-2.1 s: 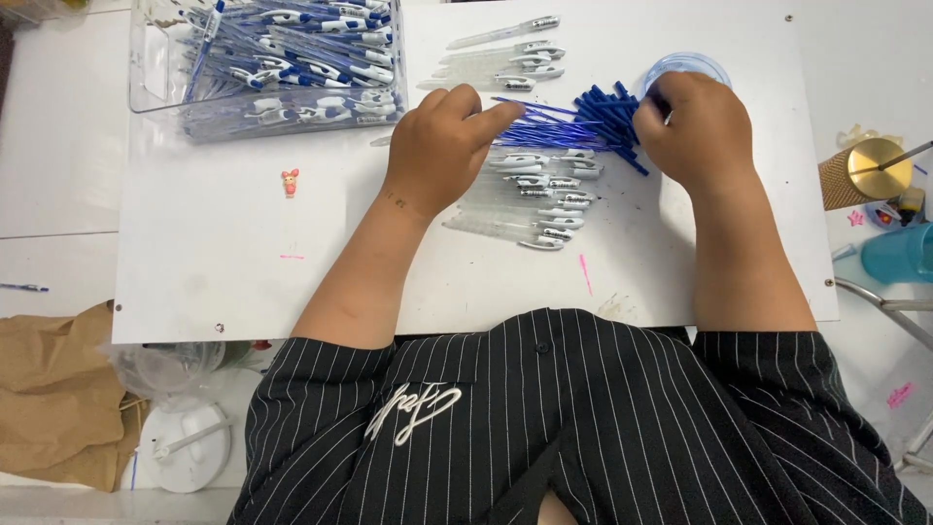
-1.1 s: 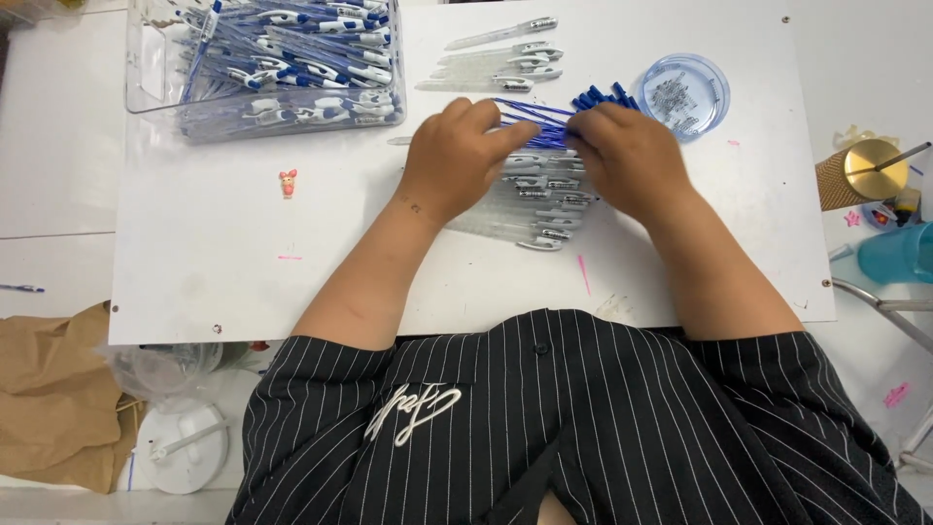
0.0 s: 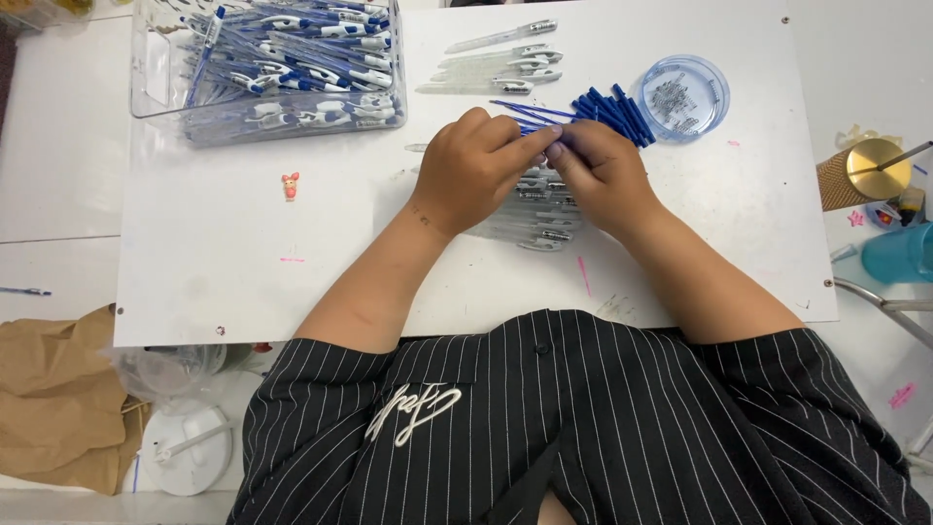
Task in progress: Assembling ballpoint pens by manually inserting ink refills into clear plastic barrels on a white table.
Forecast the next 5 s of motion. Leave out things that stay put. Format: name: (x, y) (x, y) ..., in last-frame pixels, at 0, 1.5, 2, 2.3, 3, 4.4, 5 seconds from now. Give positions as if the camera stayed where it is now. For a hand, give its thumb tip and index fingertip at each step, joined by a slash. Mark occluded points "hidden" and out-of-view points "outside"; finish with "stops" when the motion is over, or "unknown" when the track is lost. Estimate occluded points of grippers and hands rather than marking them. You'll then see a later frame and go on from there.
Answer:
clear pen with white clip: hidden hidden hidden (462, 105) (487, 151) (455, 140) (446, 132)
left hand: (539, 149)/(548, 135) (382, 51)/(370, 98) (388, 53)/(352, 85) (486, 96)/(464, 91) (546, 156)/(558, 133) (509, 137)/(519, 135) (490, 114)/(506, 99)
right hand: (552, 146)/(541, 143) (658, 90)/(674, 93) (661, 74)/(734, 5) (604, 109)/(612, 76) (565, 147)/(564, 159) (572, 145)/(572, 118) (580, 140)/(578, 109)

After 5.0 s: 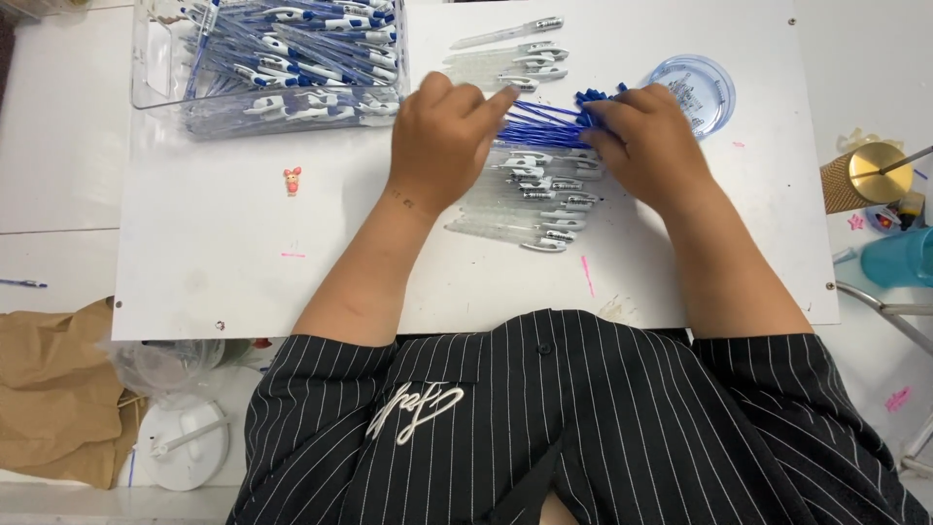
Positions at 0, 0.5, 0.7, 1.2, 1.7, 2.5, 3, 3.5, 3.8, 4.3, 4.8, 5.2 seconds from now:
clear pen with white clip: (452, 128) (476, 136) (472, 140) (489, 157) (498, 160) hidden hidden hidden hidden hidden hidden hidden
left hand: (496, 111)/(514, 96) (523, 129)/(542, 140) (509, 133)/(533, 136) (517, 157)/(516, 140) (529, 181)/(520, 143) (493, 110)/(473, 107) (481, 101)/(463, 107) (336, 36)/(321, 42) (326, 41)/(328, 88) (341, 38)/(335, 99) (330, 23)/(311, 7) (387, 58)/(352, 40)
right hand: (586, 139)/(585, 108) (546, 165)/(559, 164) (543, 167)/(546, 161) (592, 195)/(586, 178) (601, 181)/(593, 167) (587, 181)/(561, 176) (580, 185)/(561, 181) (595, 199)/(588, 187) (596, 189)/(597, 176) (670, 96)/(683, 105) (677, 75)/(666, 57) (585, 125)/(588, 94)

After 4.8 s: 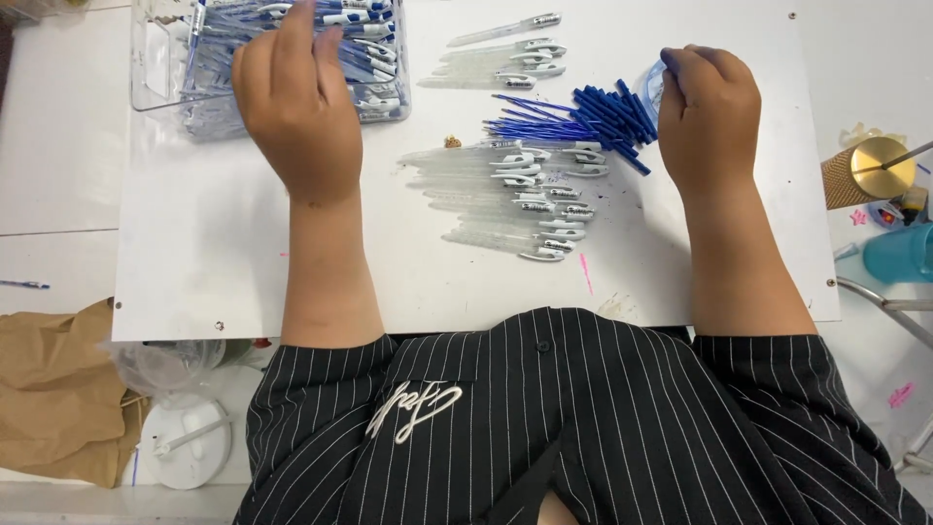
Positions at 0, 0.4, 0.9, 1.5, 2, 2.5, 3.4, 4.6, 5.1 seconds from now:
clear pen with white clip: hidden (448, 60) (543, 125) (530, 124) (518, 146) (519, 144) (478, 104) (500, 125) (508, 160)
blue ink refill: hidden hidden hidden hidden hidden hidden (566, 68) (546, 117) hidden
left hand: (327, 21)/(307, 4) (385, 55)/(349, 37) (510, 140)/(484, 84) (519, 138)/(534, 116) (514, 158)/(524, 145) (517, 143)/(526, 136) (473, 116)/(477, 108) (487, 126)/(506, 113) (515, 178)/(513, 174)
right hand: (677, 70)/(666, 51) (585, 121)/(587, 90) (565, 131)/(567, 111) (592, 126)/(592, 95) (590, 141)/(586, 142) (595, 128)/(591, 153) (628, 127)/(646, 142) (565, 130)/(560, 111) (661, 86)/(658, 87)

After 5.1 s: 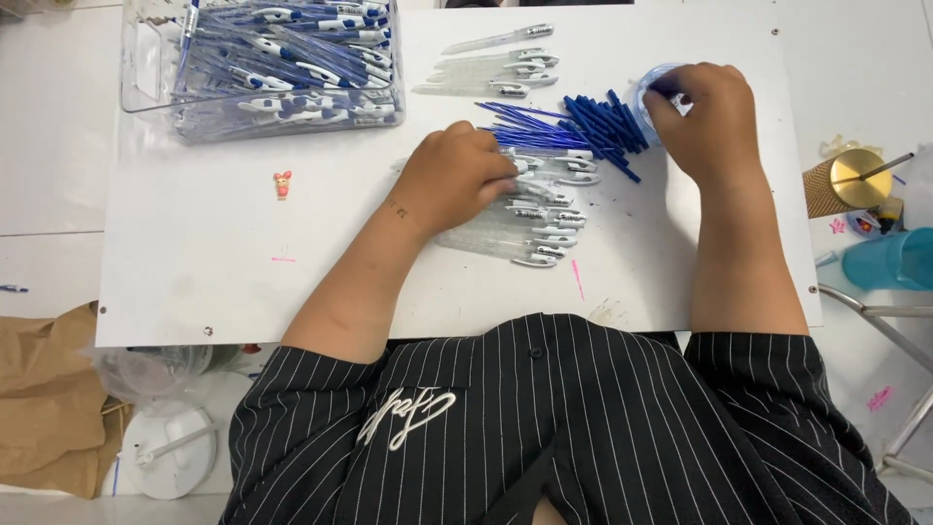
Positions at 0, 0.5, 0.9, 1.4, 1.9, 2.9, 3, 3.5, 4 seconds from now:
clear pen with white clip: hidden hidden hidden (458, 124) (481, 162) (473, 149) (477, 155) stops
left hand: (510, 183)/(507, 179) (367, 54)/(348, 55) (359, 45)/(334, 98) (493, 149)/(452, 116) (517, 166)/(541, 146) (491, 153)/(535, 123) (499, 157)/(543, 129) (518, 167)/(555, 143) (510, 158)/(548, 135)
right hand: (652, 96)/(649, 96) (677, 87)/(685, 92) (663, 77)/(683, 91) (603, 136)/(632, 106) (567, 153)/(559, 147) (617, 135)/(628, 121) (582, 148)/(586, 124) (557, 152)/(558, 161) (577, 137)/(576, 137)

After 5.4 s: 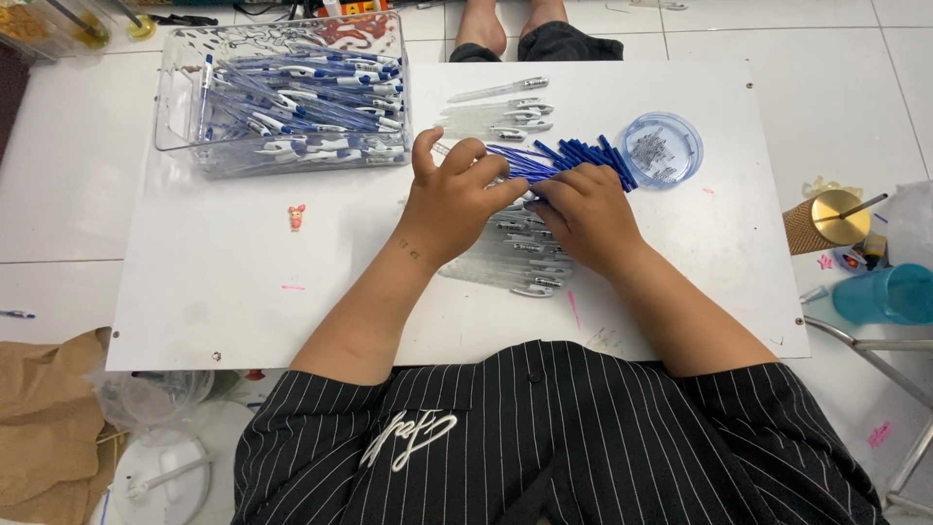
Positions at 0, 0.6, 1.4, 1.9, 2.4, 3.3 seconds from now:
clear pen with white clip: (493, 174) (470, 167) (419, 158) hidden hidden hidden
left hand: (498, 180)/(516, 188) (493, 179)/(497, 173) (451, 148)/(444, 142) (334, 91)/(327, 70) (346, 95)/(345, 83) (506, 180)/(536, 161)
right hand: (537, 202)/(534, 190) (577, 173)/(573, 167) (630, 218)/(631, 218) unknown

